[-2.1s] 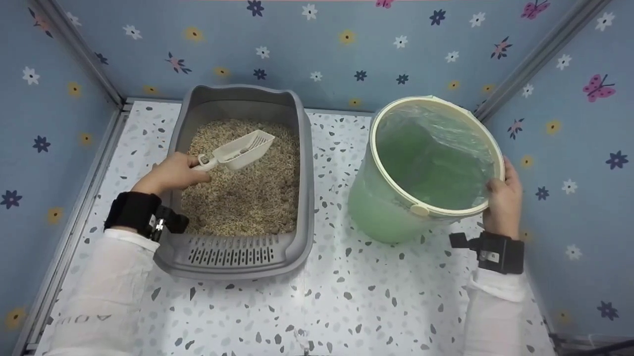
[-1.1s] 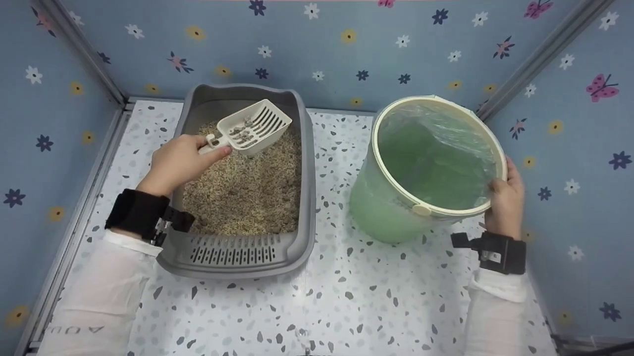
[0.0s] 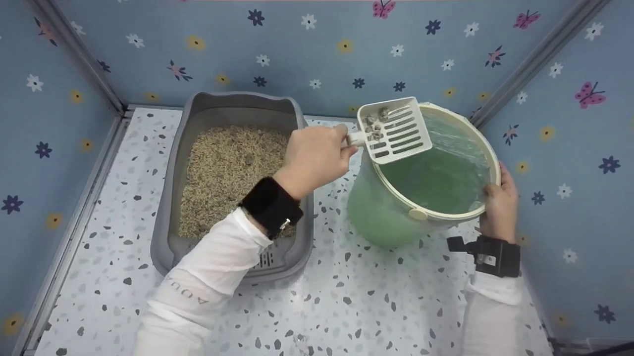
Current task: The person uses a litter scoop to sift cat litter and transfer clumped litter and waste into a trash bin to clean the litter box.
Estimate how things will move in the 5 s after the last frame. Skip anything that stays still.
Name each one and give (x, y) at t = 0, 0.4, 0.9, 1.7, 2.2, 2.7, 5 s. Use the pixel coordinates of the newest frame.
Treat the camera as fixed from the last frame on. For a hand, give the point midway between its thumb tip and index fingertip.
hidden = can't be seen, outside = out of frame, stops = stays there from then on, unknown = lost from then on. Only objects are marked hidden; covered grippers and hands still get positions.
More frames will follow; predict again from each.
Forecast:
white slotted litter scoop: (390, 132) (412, 130) (414, 146) (307, 121) (258, 174) (252, 219) (274, 187)
left hand: (341, 143) (361, 133) (360, 139) (268, 145) (224, 190) (219, 220) (257, 202)

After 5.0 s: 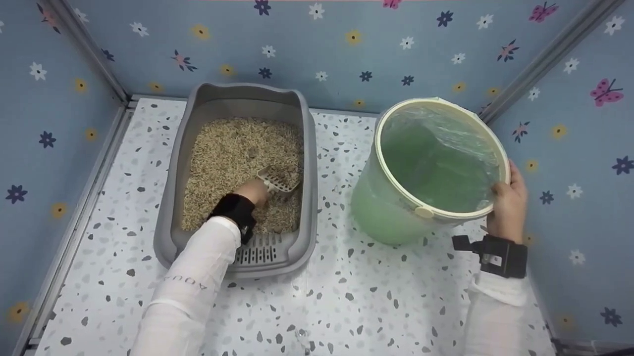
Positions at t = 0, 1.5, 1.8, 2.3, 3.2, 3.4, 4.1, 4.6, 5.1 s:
white slotted litter scoop: (277, 181) (254, 117) (248, 109) (247, 106) (244, 138) (244, 145) (249, 155) (252, 142) (289, 125)
left hand: (261, 196) (238, 149) (232, 143) (225, 142) (215, 160) (220, 167) (224, 177) (225, 165) (260, 147)

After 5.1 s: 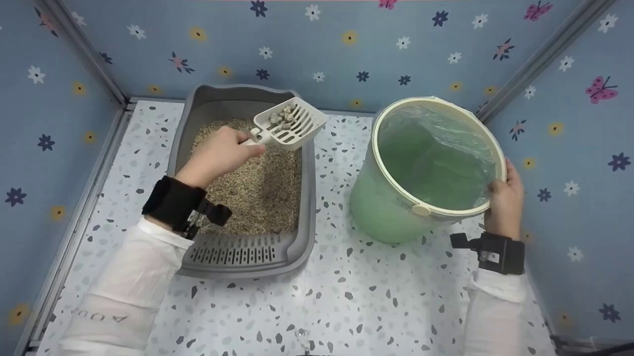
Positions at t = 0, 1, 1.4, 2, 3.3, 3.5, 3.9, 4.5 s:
white slotted litter scoop: (286, 125) (397, 132) (412, 128) (419, 146) (244, 129) (235, 148) (248, 195) (253, 215)
left hand: (258, 147) (351, 147) (365, 134) (370, 139) (219, 164) (213, 177) (222, 214) (229, 229)

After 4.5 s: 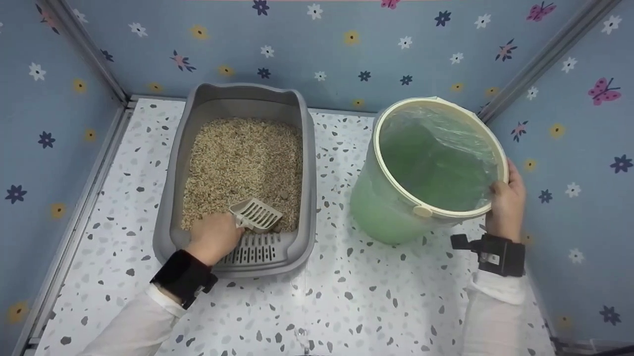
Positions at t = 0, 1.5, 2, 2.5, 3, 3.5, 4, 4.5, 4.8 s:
white slotted litter scoop: (254, 215) (226, 211) (226, 211) (228, 212) (239, 219) (254, 225) (258, 224) (231, 198) (233, 194)
gray plastic litter box: (240, 181) (242, 180) (241, 181) (242, 182) (250, 185) (255, 188) stops
left hand: (230, 228) (199, 226) (199, 227) (204, 233) (220, 240) (240, 245) (242, 242) (208, 212) (205, 206)
right hand: (493, 166) (226, 250) (216, 251) (222, 244) (242, 261) (267, 262) (270, 263) (216, 277) (209, 271)

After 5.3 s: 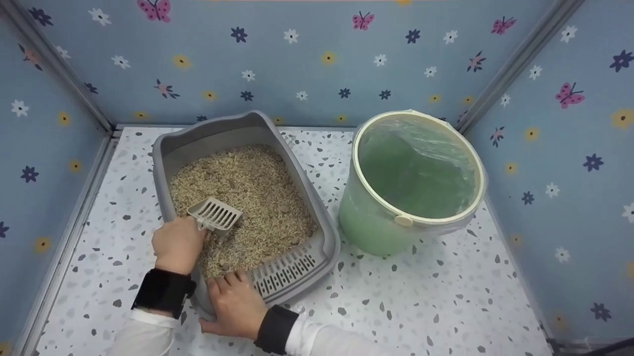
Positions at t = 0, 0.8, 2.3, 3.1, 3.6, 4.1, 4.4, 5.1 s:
white slotted litter scoop: (214, 216) (224, 229) (203, 217) (188, 208) (190, 213) (192, 220) (203, 220) (218, 221)
gray plastic litter box: (243, 210) (238, 211) (232, 217) (232, 213) (228, 214) (226, 216) (228, 217) (235, 219)
left hand: (192, 229) (203, 242) (179, 239) (166, 231) (167, 241) (175, 253) (186, 255) (203, 259)
right hand: (199, 296) (230, 300) (216, 286) (221, 279) (232, 283) (246, 284) (261, 279) (277, 271)

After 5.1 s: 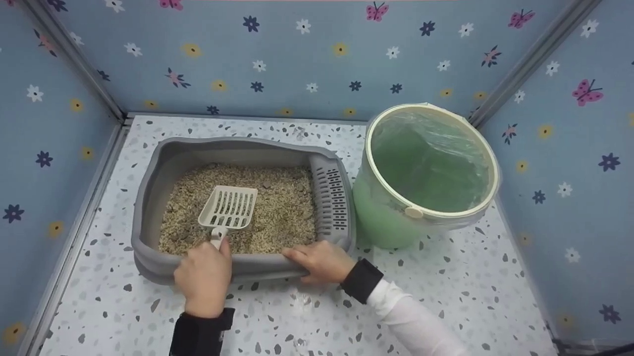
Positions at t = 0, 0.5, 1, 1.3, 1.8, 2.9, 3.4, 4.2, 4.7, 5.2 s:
white slotted litter scoop: (228, 210) (228, 210) (211, 227) (198, 242) (197, 243) (194, 239) (197, 221) (209, 195) (205, 172) (199, 168)
left hand: (213, 247) (211, 248) (189, 247) (170, 244) (167, 232) (165, 219) (171, 211) (186, 196) (186, 191) (179, 189)
right hand: (284, 261) (284, 256) (451, 172) (479, 158) (479, 154) (478, 154) (478, 155) (478, 154) (483, 156) (485, 166)

